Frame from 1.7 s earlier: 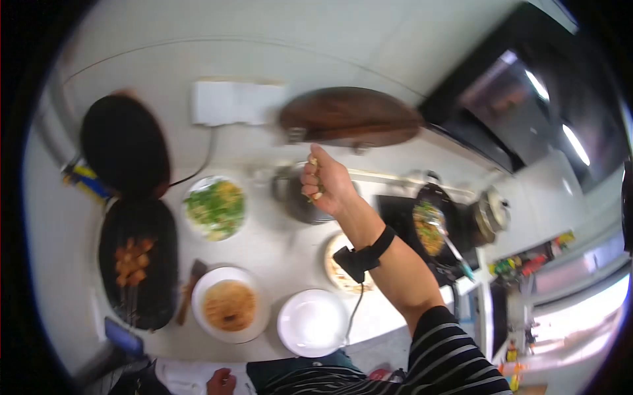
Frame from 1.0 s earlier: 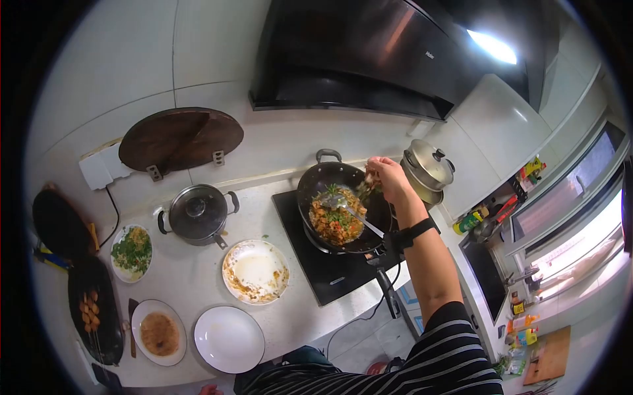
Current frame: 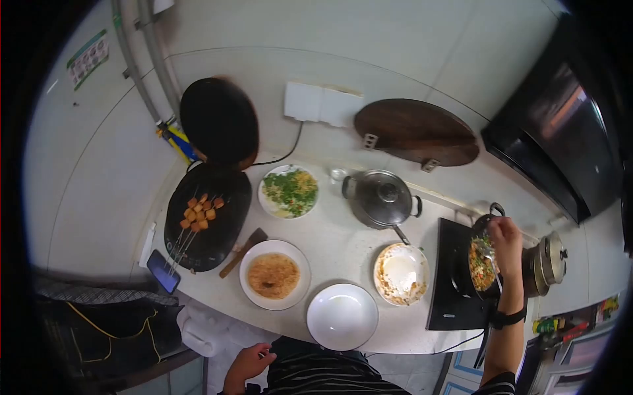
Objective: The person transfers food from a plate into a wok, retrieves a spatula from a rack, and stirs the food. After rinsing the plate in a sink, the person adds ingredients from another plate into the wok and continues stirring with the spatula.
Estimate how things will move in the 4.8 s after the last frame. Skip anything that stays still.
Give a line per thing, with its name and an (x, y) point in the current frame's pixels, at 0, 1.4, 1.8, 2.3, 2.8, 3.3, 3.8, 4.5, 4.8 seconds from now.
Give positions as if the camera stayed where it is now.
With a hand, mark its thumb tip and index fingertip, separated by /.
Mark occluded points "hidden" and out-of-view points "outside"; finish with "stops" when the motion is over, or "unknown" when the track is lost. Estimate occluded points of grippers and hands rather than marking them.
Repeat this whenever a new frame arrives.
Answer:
metal spatula with teal handle: (494, 265) (494, 265) (494, 265) (494, 265) (494, 265) (494, 265) (494, 265) (494, 265) (498, 282)
handful of chopped green herbs: hidden (285, 196) (295, 174) (470, 233) (496, 275) stops
left hand: (274, 356)/(268, 347) (226, 337)/(224, 333) (230, 333)/(228, 329) (256, 335)/(253, 327) (320, 368)/(313, 358) (347, 381)/(339, 371) (364, 370)/(357, 358) (424, 370)/(417, 358) (483, 352)/(476, 340)
right hand: (488, 227)/(488, 224) (275, 200)/(278, 196) (284, 164)/(286, 168) (482, 210)/(476, 213) (532, 251)/(532, 251) (519, 259)/(519, 256) (512, 278)/(509, 279) (515, 308)/(526, 290) (511, 312)/(517, 298)

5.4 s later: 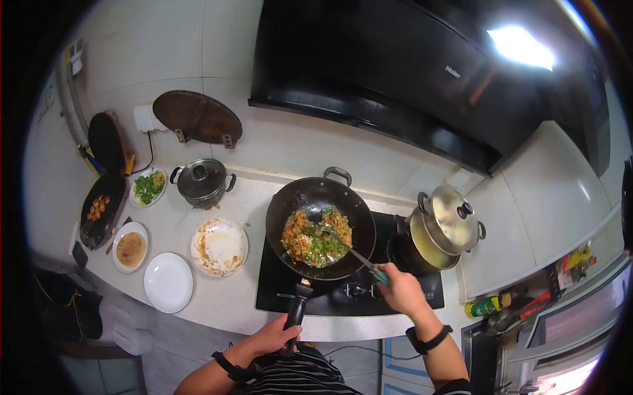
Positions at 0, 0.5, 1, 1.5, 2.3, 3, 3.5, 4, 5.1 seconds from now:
metal spatula with teal handle: (354, 253) (370, 237) (355, 253) (365, 272) (352, 248) (367, 228) (388, 257) (384, 239) (359, 247)
left hand: (301, 328)/(297, 328) (292, 324)/(287, 325) (293, 324)/(286, 324) (292, 323)/(285, 324) stops
right hand: (382, 282)/(384, 267) (396, 269)/(401, 263) (387, 280)/(389, 270) (401, 296)/(397, 280) (391, 276)/(385, 258) (385, 255)/(386, 245) (421, 285)/(420, 269) (412, 260)/(414, 263) (394, 271)/(393, 261)

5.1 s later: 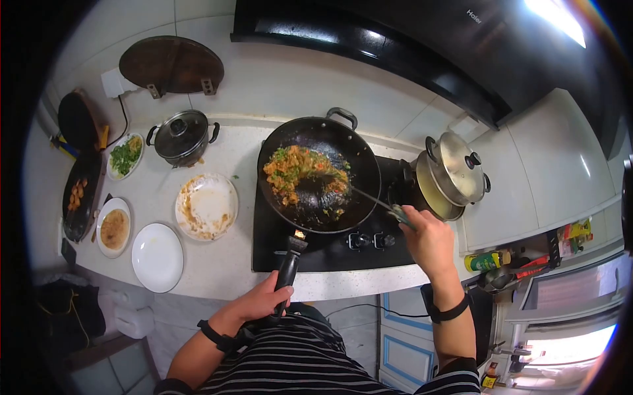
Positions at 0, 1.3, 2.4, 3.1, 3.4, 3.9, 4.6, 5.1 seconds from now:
metal spatula with teal handle: (368, 197) (372, 189) (375, 212) (368, 206) (389, 230) (364, 183) (383, 231) (367, 178)
right hand: (410, 226)/(411, 214) (418, 219)/(415, 206) (429, 233)/(422, 220) (414, 236)/(412, 216) (438, 250)/(431, 232) (378, 212)/(382, 197) (439, 254)/(434, 234) (395, 219)/(402, 208)

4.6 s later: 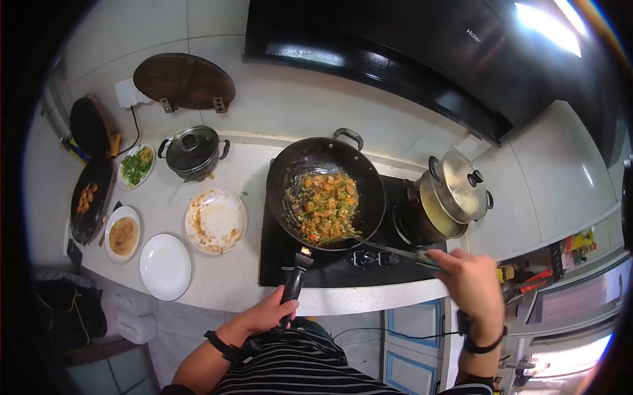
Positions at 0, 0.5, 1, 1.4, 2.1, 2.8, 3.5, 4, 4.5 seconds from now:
metal spatula with teal handle: (386, 249) (371, 199) (395, 234) (396, 197) (387, 227) (364, 192) (373, 220) (359, 213) (389, 246)
right hand: (438, 270)/(434, 251) (398, 237)/(404, 227) (445, 245)/(432, 234) (429, 230)/(434, 220) (446, 255)/(442, 236) (390, 232)/(394, 217) (421, 253)/(419, 235) (387, 248)/(386, 232) (430, 279)/(431, 262)

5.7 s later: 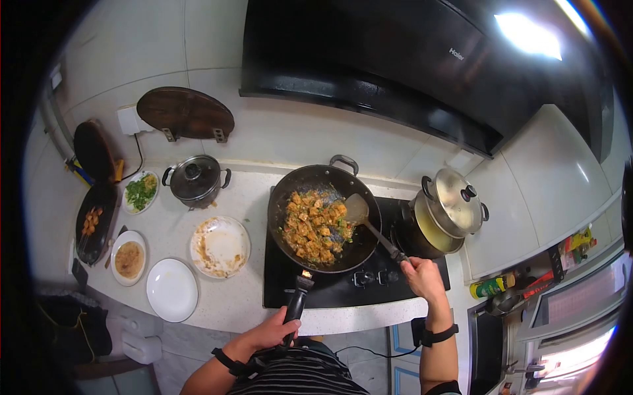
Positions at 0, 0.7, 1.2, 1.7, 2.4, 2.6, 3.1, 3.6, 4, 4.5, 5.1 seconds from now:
metal spatula with teal handle: (378, 235) (390, 252) (372, 240) (335, 226) (352, 226) (358, 248) (369, 246) (384, 262) (355, 255) (327, 210) (376, 213)
right hand: (403, 264)/(406, 270) (438, 282)/(439, 265) (406, 270)/(410, 256) (365, 262)/(366, 247) (380, 260)/(378, 244) (396, 274)/(390, 259) (401, 273)/(398, 257) (434, 274)/(426, 264) (400, 266)/(400, 253) (356, 198)/(365, 195) (421, 210)/(427, 207)

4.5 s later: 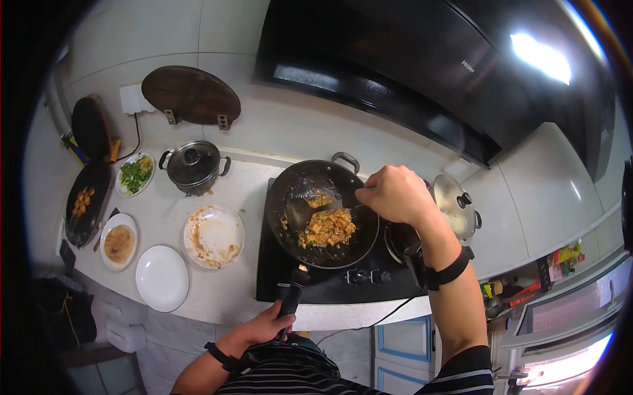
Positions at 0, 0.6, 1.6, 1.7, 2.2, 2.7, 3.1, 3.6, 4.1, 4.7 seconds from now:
metal spatula with teal handle: (334, 204) (380, 211) (393, 212) (391, 204) (354, 194) (352, 188) (341, 198) (341, 218) (348, 227) (365, 237)
right hand: (365, 195)/(372, 193) (425, 211)/(429, 209) (425, 216)/(432, 204) (421, 211)/(424, 198) (383, 198)/(387, 185) (380, 202)/(389, 197) (373, 209)/(376, 206) (374, 233)/(379, 225) (389, 240)/(389, 223) (412, 246)/(405, 233)

